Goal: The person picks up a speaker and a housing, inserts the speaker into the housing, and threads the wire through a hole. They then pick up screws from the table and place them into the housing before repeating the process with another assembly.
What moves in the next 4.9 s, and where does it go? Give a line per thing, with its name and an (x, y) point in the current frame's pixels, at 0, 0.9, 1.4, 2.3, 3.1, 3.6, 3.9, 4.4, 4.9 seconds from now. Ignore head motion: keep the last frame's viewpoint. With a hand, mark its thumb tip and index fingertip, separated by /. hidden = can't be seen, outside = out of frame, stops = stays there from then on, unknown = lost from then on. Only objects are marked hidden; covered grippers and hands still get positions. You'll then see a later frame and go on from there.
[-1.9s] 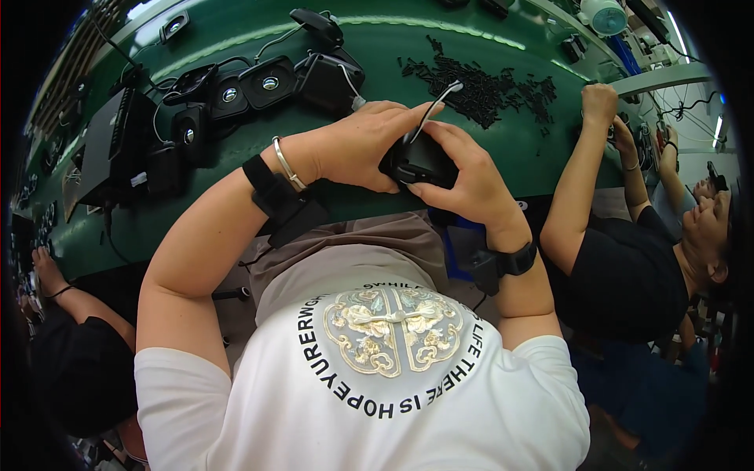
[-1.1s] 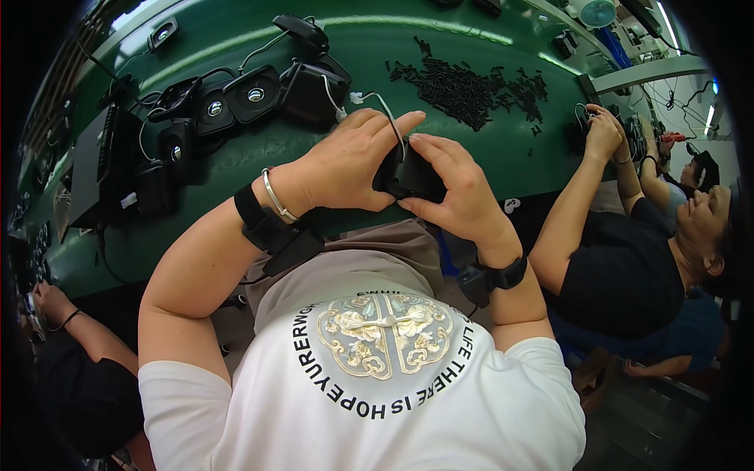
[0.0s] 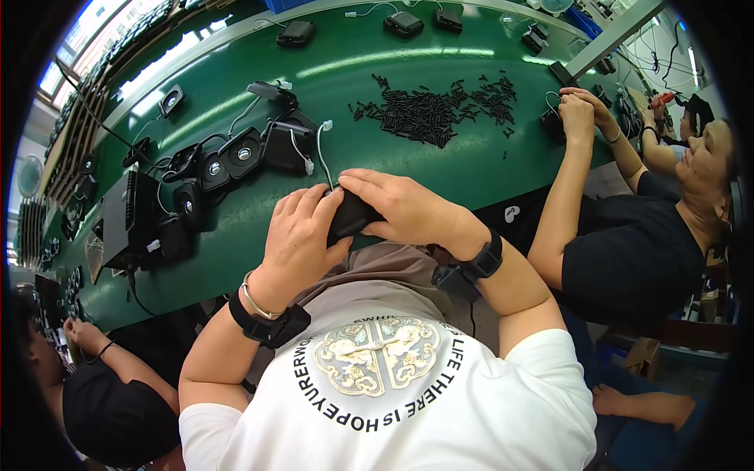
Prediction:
black speaker housing with white wire: (350, 212) (335, 215) (324, 216) hidden hidden (327, 216) (326, 215) (325, 215) (317, 226)
small black screw: hidden hidden hidden hidden hidden hidden (379, 133) (343, 175) hidden
left hand: (342, 238)/(339, 190) (335, 247)/(333, 202) (326, 246)/(323, 202) unknown
right hand: (364, 236)/(343, 182) (365, 118)/(362, 109) (357, 122)/(354, 115) (352, 170)/(360, 166) (360, 209)/(358, 204) (367, 220)/(365, 208) (387, 133)/(389, 129) (347, 178)/(349, 172) (297, 209)/(299, 202)

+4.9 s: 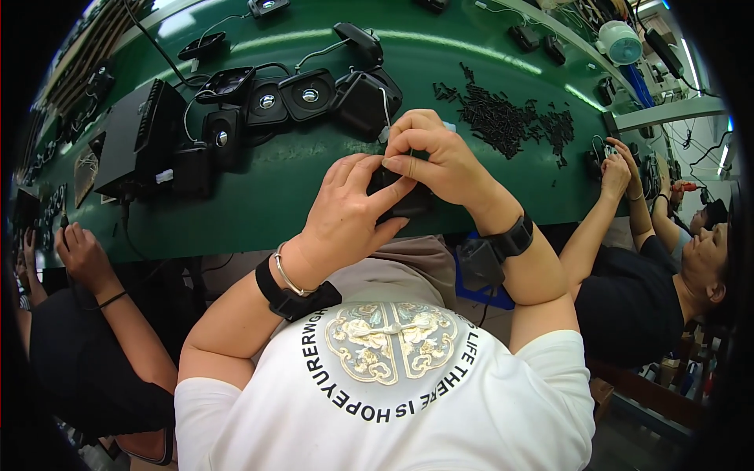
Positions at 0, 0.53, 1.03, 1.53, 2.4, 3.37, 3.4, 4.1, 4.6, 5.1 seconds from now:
black speaker housing with white wire: (399, 192) (405, 187) (400, 188) (396, 189) (425, 189) outside outside outside (445, 5) (445, 5)
black speaker housing with white wire: (358, 41) (358, 41) (358, 41) (358, 41) (358, 41) (358, 41) (358, 41) (358, 41) (373, 6) outside
black square speaker with silver center: (309, 95) (309, 95) (309, 95) (309, 95) (309, 95) (309, 95) (309, 95) (309, 95) (309, 95) (298, 4)
black speaker housing with white wire: (366, 102) (366, 102) (366, 102) (366, 102) (366, 102) (366, 102) (366, 102) (366, 102) (366, 102) (351, 95)
right hand: (387, 168)/(391, 161) (392, 159)/(397, 145) (439, 79)/(444, 76) (413, 206)/(414, 195) (469, 174)/(481, 168) (549, 146)/(560, 148) (548, 144)/(559, 146) (524, 148)/(533, 146) (426, 98)/(432, 53) (364, 125)/(386, 31)

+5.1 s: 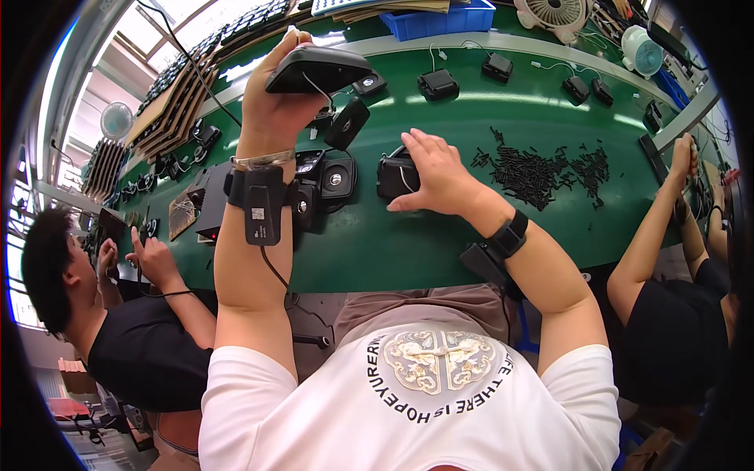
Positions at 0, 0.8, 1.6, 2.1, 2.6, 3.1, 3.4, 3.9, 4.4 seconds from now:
black speaker housing with white wire: (318, 69) (439, 213) (461, 233) (463, 239) (464, 244) (468, 246) (467, 248) (463, 246) (453, 246)
black square speaker with silver center: (346, 124) (464, 223) (448, 225) (452, 231) (456, 238) (459, 243) (459, 245) (456, 243) hidden
left hand: (293, 32)/(306, 35) (413, 148)/(428, 159) (447, 174)/(452, 170) (462, 217)/(463, 201) (461, 227)/(461, 219) (454, 262)/(473, 203) (452, 263)/(472, 207) (451, 263)/(464, 216) (442, 264)/(457, 236)
right hand: (400, 201)/(406, 134) (464, 246)/(479, 190) (456, 255)/(462, 195) (462, 254)/(469, 209) (462, 257)/(468, 214) (467, 264)/(474, 219) (467, 267)/(473, 223) (464, 267)/(473, 223) (460, 279)/(466, 231)

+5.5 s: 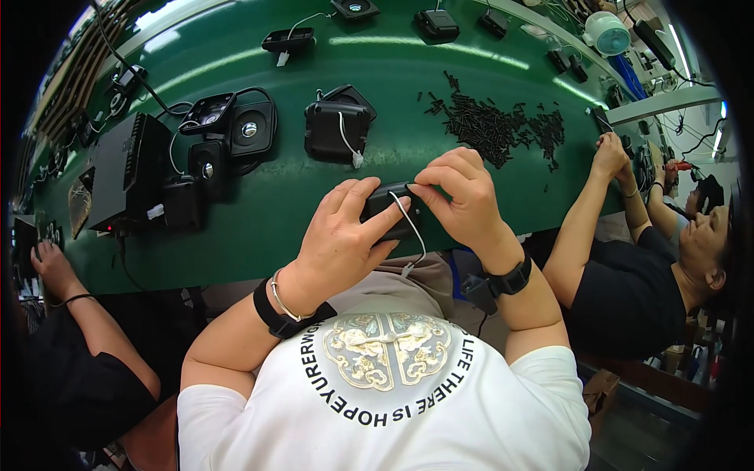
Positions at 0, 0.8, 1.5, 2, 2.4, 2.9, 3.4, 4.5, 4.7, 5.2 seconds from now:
black speaker housing with white wire: (392, 212) (387, 215) (387, 220) (387, 223) (379, 226) (384, 225) (392, 239) (368, 241) (381, 235) (384, 237)
right hand: (417, 185)/(424, 179) (414, 192)/(416, 188) (408, 121)/(411, 118) (420, 236)/(421, 232) (418, 235)/(418, 232) (421, 237)/(421, 228) (436, 120)/(435, 110) (356, 207)/(364, 199) (397, 131)/(406, 125) (428, 106)/(426, 105)

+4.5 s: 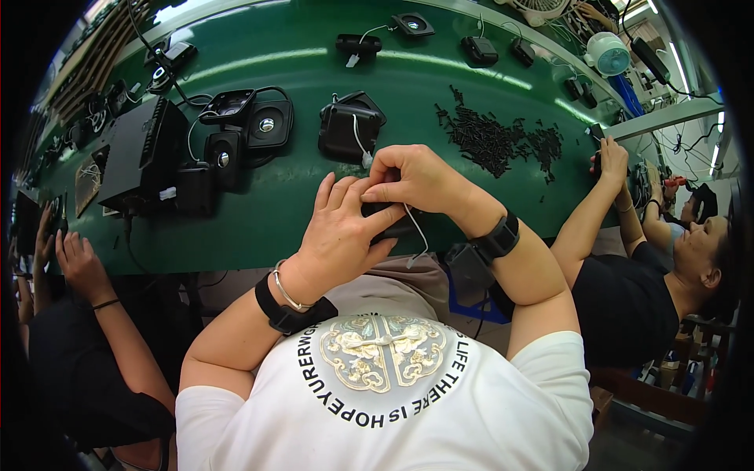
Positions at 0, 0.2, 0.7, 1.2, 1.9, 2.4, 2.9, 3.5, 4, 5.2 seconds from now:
black speaker housing with white wire: (383, 214) (395, 209) (398, 211) (385, 221) (406, 221) (445, 206) outside (329, 1) (355, 14) (355, 14)
black speaker housing with white wire: (350, 131) (350, 131) (350, 131) (350, 131) (350, 131) (350, 131) (350, 131) (350, 131) (361, 128) (397, 147)
left hand: (384, 241)/(405, 211) (387, 239)/(411, 206) (387, 239)/(414, 205) (384, 247)/(403, 211) (391, 244)/(410, 212) (397, 224)/(426, 172) outside (321, 21)/(313, 1) (356, 146)/(382, 137) (397, 109)/(381, 116)
right hand: (368, 193)/(376, 186) (410, 127)/(418, 122) (439, 106)/(438, 106) (393, 236)/(394, 232) (405, 242)/(402, 239) (516, 133)/(520, 127) (482, 30)/(480, 8) (395, 95)/(371, 60) (374, 112)/(380, 108) (391, 188)/(422, 118)

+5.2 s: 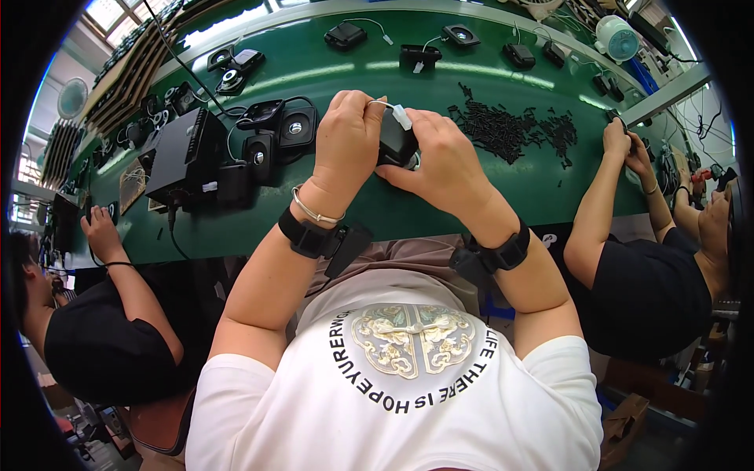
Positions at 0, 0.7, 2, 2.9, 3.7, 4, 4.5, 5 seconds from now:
black speaker housing with white wire: (396, 138) (403, 163) (406, 178) (385, 191) (385, 188) (386, 187) (387, 188) hidden
left hand: (381, 101)/(372, 109) (378, 97)/(384, 117) (383, 197)/(390, 143) (382, 214)/(398, 176) stops
right hand: (388, 169)/(407, 107) (401, 185)/(413, 137) (410, 205)/(406, 152) (447, 117)/(455, 113) (389, 159)/(397, 156) (425, 118)/(434, 116) (441, 112)/(444, 108) (407, 196)/(407, 191)

